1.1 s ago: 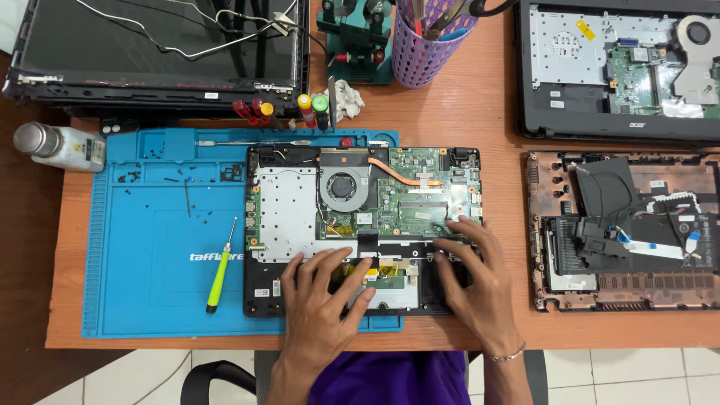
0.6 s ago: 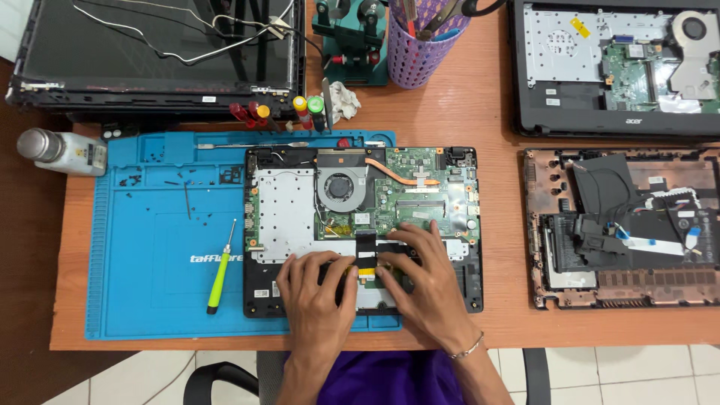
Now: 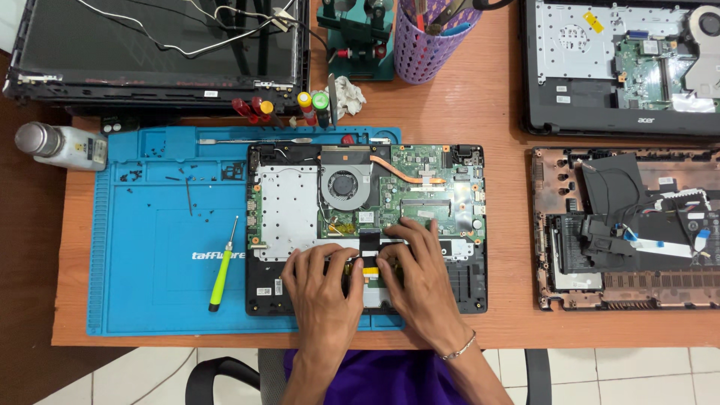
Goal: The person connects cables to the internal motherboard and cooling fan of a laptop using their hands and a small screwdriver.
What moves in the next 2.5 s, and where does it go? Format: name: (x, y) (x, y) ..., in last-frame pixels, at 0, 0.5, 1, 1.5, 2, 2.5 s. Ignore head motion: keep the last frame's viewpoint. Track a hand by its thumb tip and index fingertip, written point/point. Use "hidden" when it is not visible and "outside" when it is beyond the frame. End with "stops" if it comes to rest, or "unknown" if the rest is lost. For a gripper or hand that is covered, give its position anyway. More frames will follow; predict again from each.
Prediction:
right hand: (381, 262)/(384, 256) (379, 270)/(380, 263) (378, 270)/(379, 263) (376, 269)/(377, 262) (376, 268)/(375, 261) (377, 278)/(372, 271)

